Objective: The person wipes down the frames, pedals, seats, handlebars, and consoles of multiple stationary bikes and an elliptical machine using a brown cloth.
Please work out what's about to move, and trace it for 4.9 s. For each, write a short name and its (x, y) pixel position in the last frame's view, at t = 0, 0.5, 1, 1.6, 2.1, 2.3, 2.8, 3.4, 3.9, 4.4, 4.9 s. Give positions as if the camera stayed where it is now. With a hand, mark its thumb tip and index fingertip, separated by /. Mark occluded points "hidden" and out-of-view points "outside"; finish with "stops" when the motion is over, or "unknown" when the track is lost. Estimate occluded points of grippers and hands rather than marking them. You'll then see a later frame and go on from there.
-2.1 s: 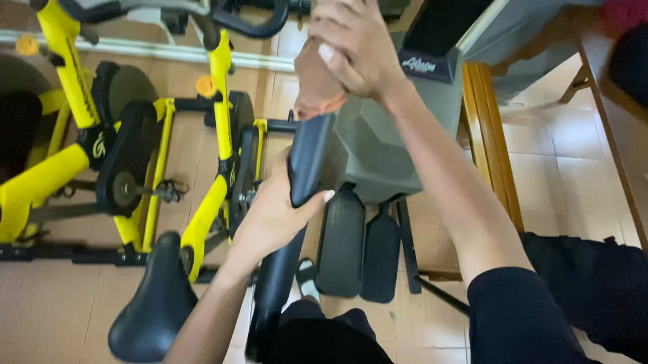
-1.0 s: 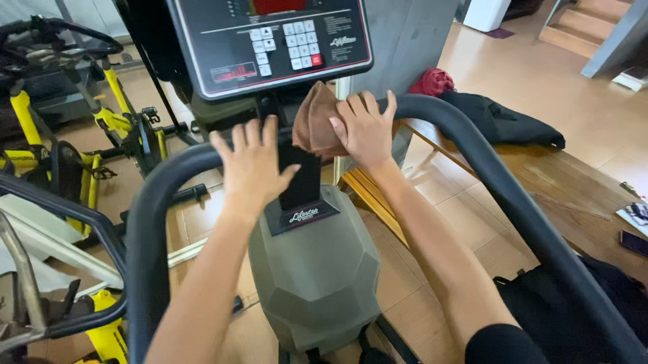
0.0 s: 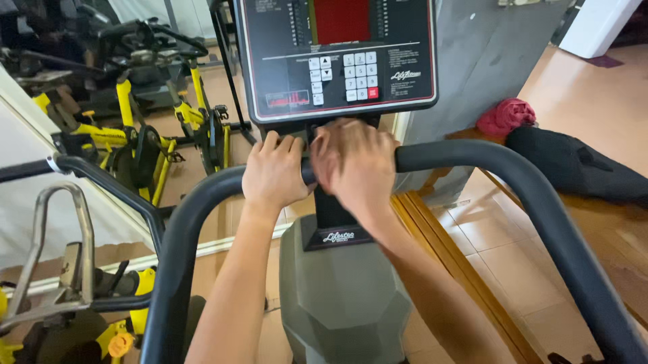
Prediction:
brown cloth: (332, 152) (335, 151) (332, 161) (338, 147) (338, 145) (331, 144) (326, 148) (353, 139) (337, 146) (334, 138) (385, 148)
left hand: (309, 181)/(298, 149) (304, 174)/(297, 169) (304, 174)/(297, 170) (318, 176)/(297, 157) (305, 160)/(297, 159) (304, 160)/(296, 158) (292, 154)/(293, 156) (299, 167)/(298, 156) (300, 171)/(298, 152) (304, 172)/(298, 148) (313, 175)/(305, 148)
right hand: (329, 153)/(340, 130) (347, 137)/(347, 127) (335, 156)/(339, 134) (333, 157)/(341, 125) (334, 179)/(344, 121) (332, 171)/(322, 118) (347, 141)/(335, 125) (374, 134)/(368, 115) (344, 152)/(320, 136) (352, 127)/(341, 112) (407, 154)/(394, 120)

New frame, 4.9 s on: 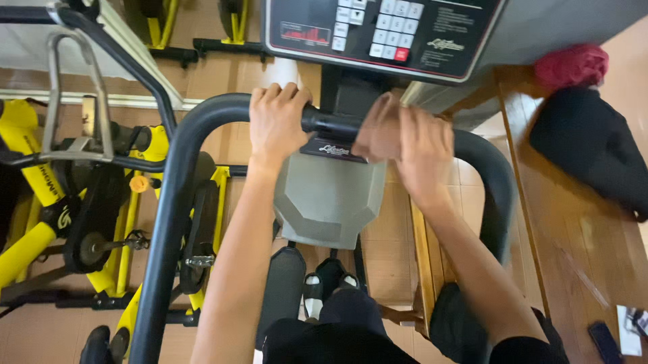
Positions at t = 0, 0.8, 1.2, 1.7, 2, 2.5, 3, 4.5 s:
brown cloth: (383, 129) (428, 138) (427, 138) (401, 136) (435, 140) (403, 138) (441, 140) (507, 178)
left hand: (309, 129)/(308, 102) (312, 120)/(308, 104) (366, 148)/(387, 111) (385, 126)/(390, 112) (380, 143)/(388, 116) (386, 134)/(387, 116) (414, 153)/(414, 125) (436, 154)/(434, 128)
right hand: (403, 139)/(402, 108) (439, 150)/(451, 125) (440, 151)/(449, 131) (422, 146)/(418, 123) (449, 150)/(448, 127) (424, 144)/(424, 124) (451, 162)/(465, 137) (472, 195)/(502, 183)

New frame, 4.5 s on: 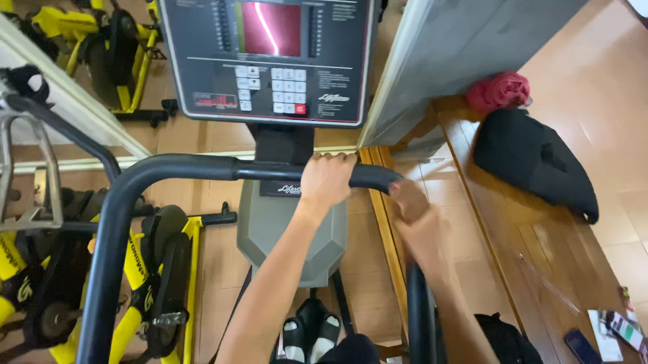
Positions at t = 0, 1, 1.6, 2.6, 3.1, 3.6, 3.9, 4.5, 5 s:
brown cloth: (410, 202) (394, 190) (405, 200) (404, 193) (416, 282) (416, 293) (422, 344) (414, 281) (419, 296)
left hand: (355, 186)/(348, 164) (352, 194)/(349, 169) (346, 185)/(349, 163) (355, 191)/(349, 168) (374, 278)/(367, 256) outside outside outside (412, 360)/(423, 356)
right hand: (381, 221)/(410, 207) (392, 213)/(410, 188) (400, 225)/(413, 212) (405, 220)/(427, 196) (400, 286)/(404, 299) (399, 305)/(410, 295) (402, 350)/(409, 348) (400, 294)/(434, 276) (399, 316)/(444, 292)

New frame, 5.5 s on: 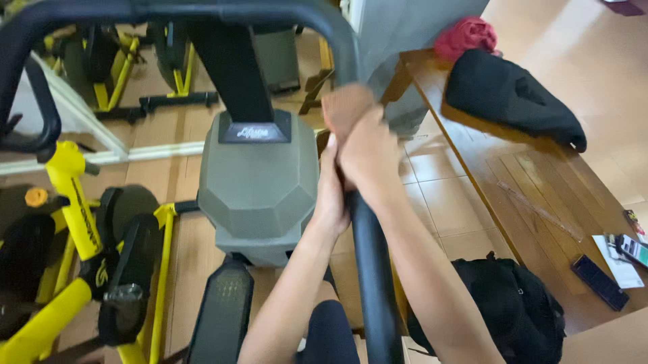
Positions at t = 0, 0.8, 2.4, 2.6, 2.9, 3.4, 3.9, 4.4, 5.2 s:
brown cloth: (348, 116) (353, 153) (344, 75) (328, 20) (232, 19) (11, 37) outside outside outside
left hand: (335, 124)/(366, 133) (365, 155)/(370, 154) (290, 288)/(312, 271) (225, 298)/(249, 282) (114, 315)/(150, 294) outside outside outside outside
right hand: (339, 129)/(373, 124) (350, 177)/(373, 169) (337, 105)/(368, 67) (315, 28)/(328, 38) (261, 41)/outside outside outside outside outside

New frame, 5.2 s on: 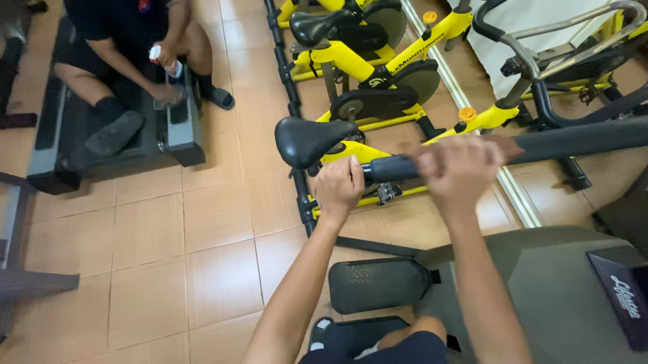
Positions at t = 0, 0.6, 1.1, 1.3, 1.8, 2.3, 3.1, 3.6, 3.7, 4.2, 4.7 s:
brown cloth: (464, 154) (435, 155) (478, 144) (436, 150) (475, 145) (446, 152) (516, 138) (432, 248) (466, 272) (582, 323) (524, 301)
left hand: (356, 160)/(354, 173) (355, 157)/(353, 172) (355, 155)/(353, 170) (354, 156)/(353, 169) (356, 156)/(354, 169) (355, 156)/(353, 169) (357, 158)/(355, 168) (355, 158)/(355, 170) (357, 157)/(360, 167) (359, 154)/(351, 172) (515, 280)/(500, 265)
right hand: (425, 153)/(438, 143) (398, 162)/(408, 143) (425, 148)/(433, 137) (404, 156)/(410, 142) (426, 149)/(434, 139) (419, 153)/(427, 139) (481, 143)/(483, 130) (470, 245)/(450, 250) (509, 262)/(484, 275) (589, 330)/(573, 323) (526, 303)/(523, 299)

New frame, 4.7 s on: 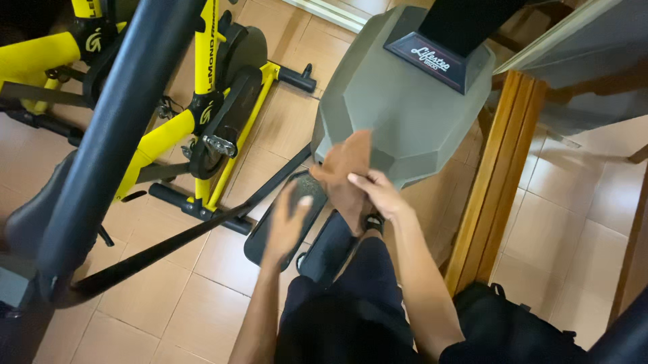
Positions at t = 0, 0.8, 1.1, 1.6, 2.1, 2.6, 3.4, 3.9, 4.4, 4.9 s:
brown cloth: (346, 177) (320, 219) (324, 226) (333, 239) (337, 175) (341, 151) (402, 118) (419, 114) (413, 127) (409, 142)
left hand: (304, 198)/(294, 184) (301, 224)/(293, 225) (315, 252)/(298, 217) (338, 245)/(337, 232) (305, 167)/(309, 168) (324, 167)/(322, 162) (392, 113)/(383, 100) (379, 75)/(364, 59) (379, 82)/(361, 67) (373, 97)/(356, 82)
right hand: (346, 180)/(347, 172) (327, 215)/(333, 214) (334, 237)/(338, 233) (342, 242)/(346, 242) (344, 179)/(346, 186) (346, 161)/(362, 171) (413, 125)/(420, 119) (409, 123)/(413, 102) (399, 128)/(408, 105) (393, 144)/(402, 125)

